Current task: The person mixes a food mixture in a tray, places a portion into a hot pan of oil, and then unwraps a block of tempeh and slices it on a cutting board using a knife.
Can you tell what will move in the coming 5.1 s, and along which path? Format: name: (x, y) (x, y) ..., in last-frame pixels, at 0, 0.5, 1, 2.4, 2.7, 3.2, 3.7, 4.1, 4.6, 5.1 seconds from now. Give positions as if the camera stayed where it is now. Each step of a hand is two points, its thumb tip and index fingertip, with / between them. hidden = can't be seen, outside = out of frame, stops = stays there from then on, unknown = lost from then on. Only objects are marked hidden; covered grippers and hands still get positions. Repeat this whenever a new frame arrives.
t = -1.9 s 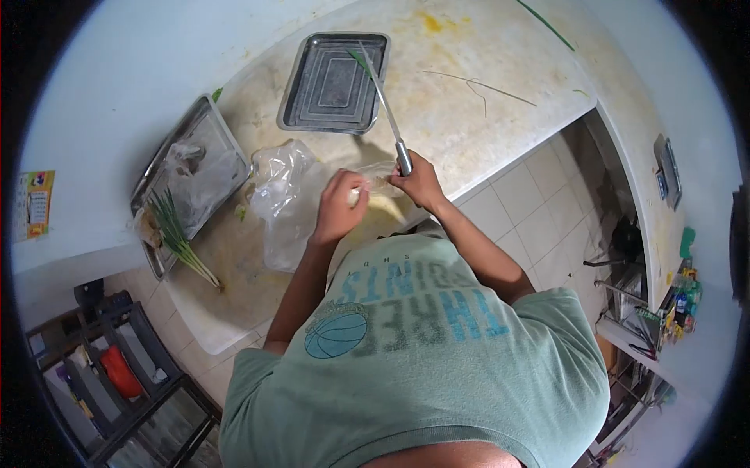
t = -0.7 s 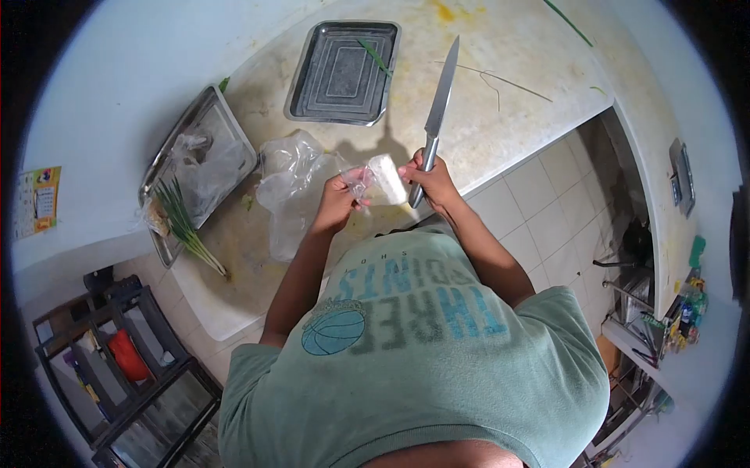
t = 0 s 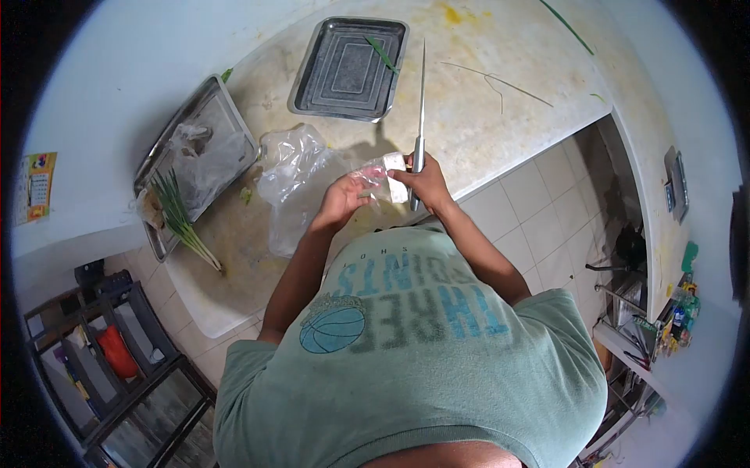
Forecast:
large steel kitchen knife: (421, 126) (411, 136) (395, 128) (382, 136) (379, 137) (359, 150) (368, 159) (388, 146) (398, 143) (405, 163)
white block of tempeh: (396, 178) (395, 182) (397, 183) (357, 207) (358, 204) (358, 210) (361, 205) (363, 201) (383, 203) (389, 217)
small clear plastic wrapper: (377, 181) (381, 179) (381, 181) (361, 199) (362, 196) (355, 198) (358, 200) (367, 192) (381, 191) (386, 208)
left hand: (359, 171)/(376, 167) (382, 168)/(382, 173) (375, 168)/(381, 166) (345, 204)/(360, 192) (349, 204)/(359, 192) (346, 214)/(352, 187) (350, 206)/(352, 189) (360, 209)/(359, 191) (378, 214)/(374, 184) (373, 209)/(374, 207)
right hand: (389, 174)/(406, 166) (390, 179)/(409, 174) (392, 183)/(408, 174) (370, 194)/(384, 183) (367, 186)/(381, 178) (356, 185)/(367, 182) (370, 203)/(380, 193) (379, 193)/(391, 186) (391, 186)/(399, 180) (395, 206)/(405, 199)

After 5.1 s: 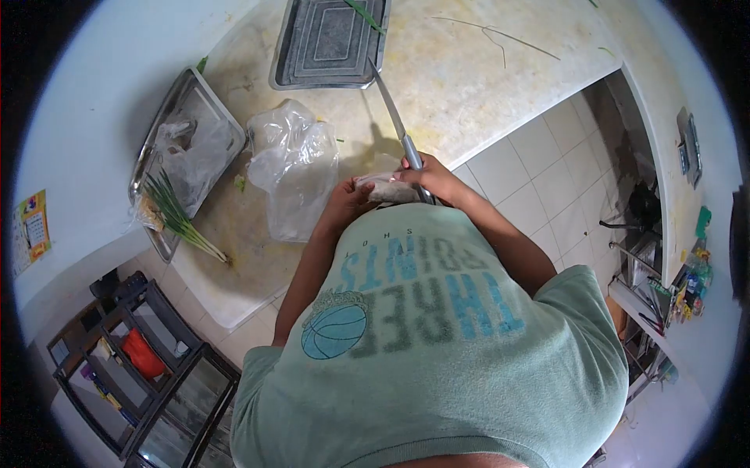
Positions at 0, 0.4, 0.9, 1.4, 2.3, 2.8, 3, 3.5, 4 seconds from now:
large steel kitchen knife: (401, 131) (399, 136) (375, 138) (364, 135) (392, 102) (412, 104) (436, 101) (366, 82) (404, 88)
white block of tempeh: (389, 191) (384, 179) (389, 188) (394, 179) (389, 163) (404, 165) (410, 148) (380, 141) (385, 131)
small clear plastic wrapper: (386, 181) (383, 167) (387, 178) (392, 171) (386, 159) (406, 161) (412, 150) (384, 143) (403, 135)
left hand: (371, 184)/(373, 180) (368, 175)/(378, 169) (382, 203)/(377, 184) (372, 185)/(367, 186) (373, 176)/(365, 167) (390, 172)/(385, 161) (407, 171)/(402, 160) (362, 132)/(375, 130) (355, 128)/(372, 121)
right hand: (395, 179)/(405, 170) (396, 188)/(405, 168) (408, 202)/(403, 174) (404, 197)/(410, 170) (396, 176)/(415, 153) (408, 182)/(412, 154) (410, 159)/(421, 137) (393, 148)/(395, 125) (415, 126)/(420, 115)

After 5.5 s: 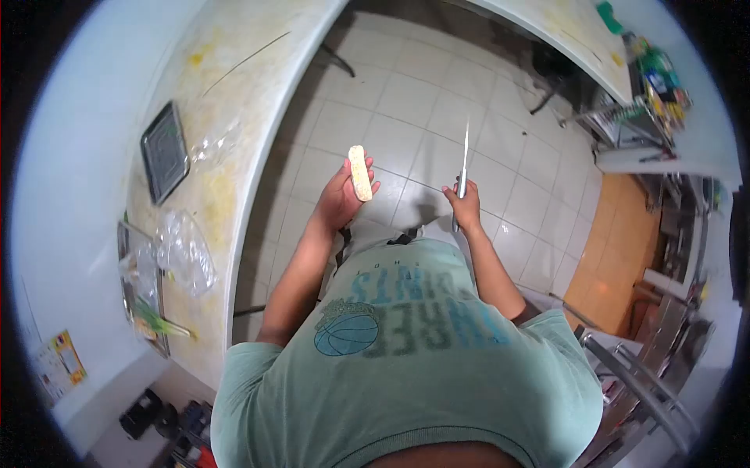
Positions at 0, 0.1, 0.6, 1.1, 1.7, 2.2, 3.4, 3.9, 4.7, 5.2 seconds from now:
large steel kitchen knife: (464, 170) (498, 179) (636, 233) (664, 213) (675, 188) (660, 231) (655, 309) (628, 380) (603, 425) (599, 433)
white block of tempeh: (360, 173) (423, 168) (625, 206) (650, 163) (670, 160) (683, 220) (649, 383) (581, 430) stops
left hand: (344, 160)/(363, 153) (400, 152)/(417, 149) (610, 190)/(612, 196) (640, 154)/(640, 161) (657, 151)/(659, 152) (674, 217)/(671, 210) (647, 381)/(643, 382) (580, 430)/(570, 434) (576, 429)/(577, 429) (576, 427)/(575, 428)
right hand: (443, 189)/(454, 191) (474, 198)/(483, 200) (607, 247)/(607, 255) (644, 227)/(641, 234) (662, 204)/(662, 200) (655, 249)/(655, 248) (656, 306)/(657, 304) (634, 368)/(634, 368) (606, 415)/(604, 410) (600, 421)/(601, 417)

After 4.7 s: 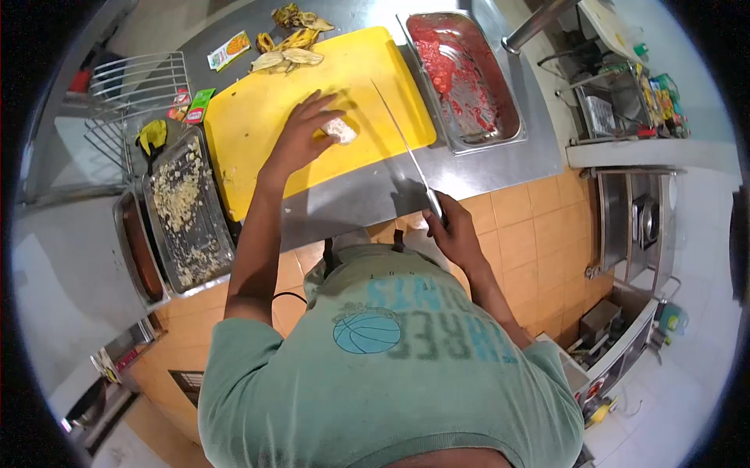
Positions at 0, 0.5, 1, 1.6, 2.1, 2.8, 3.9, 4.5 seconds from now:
large steel kitchen knife: (411, 154) (385, 160) (380, 107) (433, 178) hidden hidden hidden hidden
white block of tempeh: (337, 130) (338, 116) (337, 119) (377, 196) hidden hidden hidden hidden
left hand: (336, 137)/(342, 114) (343, 121)/(342, 105) (336, 122)/(339, 103) (445, 198)/(452, 192) (529, 385)/(530, 386) (544, 400)/(544, 400) (517, 432)/(519, 433) (541, 454)/(549, 452)
right hand: (425, 215)/(427, 198) (399, 217)/(412, 191) (396, 166)/(395, 134) (450, 295)/(456, 282) (485, 412)/(489, 409) (472, 451)/(464, 455) (482, 464)/(485, 464) (485, 467)/(490, 465)

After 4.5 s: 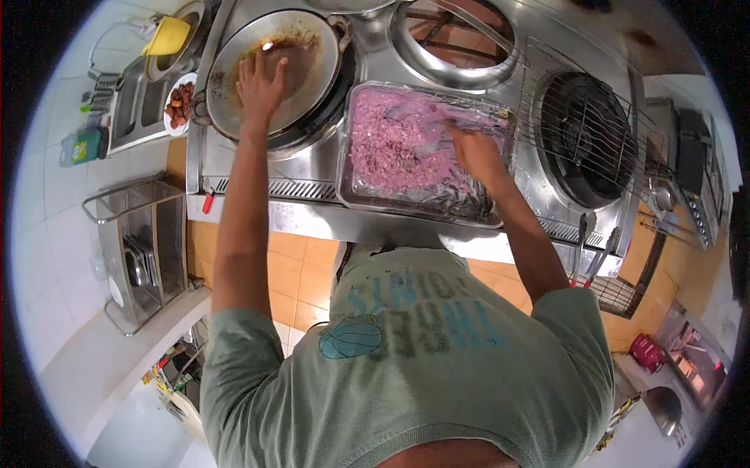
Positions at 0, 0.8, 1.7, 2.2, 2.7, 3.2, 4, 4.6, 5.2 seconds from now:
metal spoon: (443, 123) (446, 119) (472, 168) (450, 190) (448, 177) (418, 162) (419, 172) (376, 143) (272, 74)
scoop of pink food mixture: hidden hidden hidden hidden hidden hidden hidden (362, 128) (276, 68)
left hand: (285, 61)/(260, 46) (280, 52)/(263, 42) (273, 152)/(285, 152) (333, 183)/(334, 177) (336, 188)/(337, 183) (339, 192)/(336, 182) (334, 189)/(336, 181) (281, 191)/(285, 185) (270, 202)/(272, 192)
right hand: (457, 142)/(443, 123) (455, 139)/(445, 122) (478, 191)/(472, 177) (458, 206)/(448, 187) (460, 200)/(451, 188) (430, 170)/(419, 162) (432, 180)/(421, 172) (391, 153)/(382, 144) (283, 82)/(285, 76)

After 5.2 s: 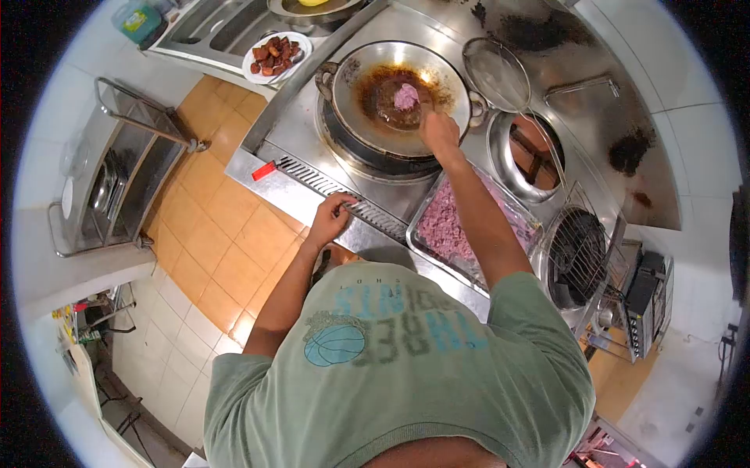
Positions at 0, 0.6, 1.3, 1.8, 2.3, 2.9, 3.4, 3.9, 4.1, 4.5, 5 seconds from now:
metal spoon: (417, 104) (419, 106) (417, 108) (414, 109) (414, 108) (410, 107) (480, 214) (499, 284) hidden hidden hidden
left hand: (345, 210)/(354, 202) (344, 213)/(354, 207) (344, 211)/(354, 207) (344, 213)/(355, 209) (342, 220)/(355, 218) (342, 218)/(355, 217) (340, 209)/(352, 206) (389, 234)/(391, 222) (403, 242)/(401, 224) (415, 262)/(414, 247) (383, 309)/(383, 298)
right hand: (424, 118)/(424, 113) (427, 121)/(426, 121) (424, 120)/(425, 122) (418, 130)/(421, 131) (419, 120)/(421, 122) (416, 119)/(415, 120) (478, 230)/(483, 217) (493, 294)/(504, 279) (482, 305)/(497, 282) (485, 314)/(498, 286) (488, 313)/(495, 295)

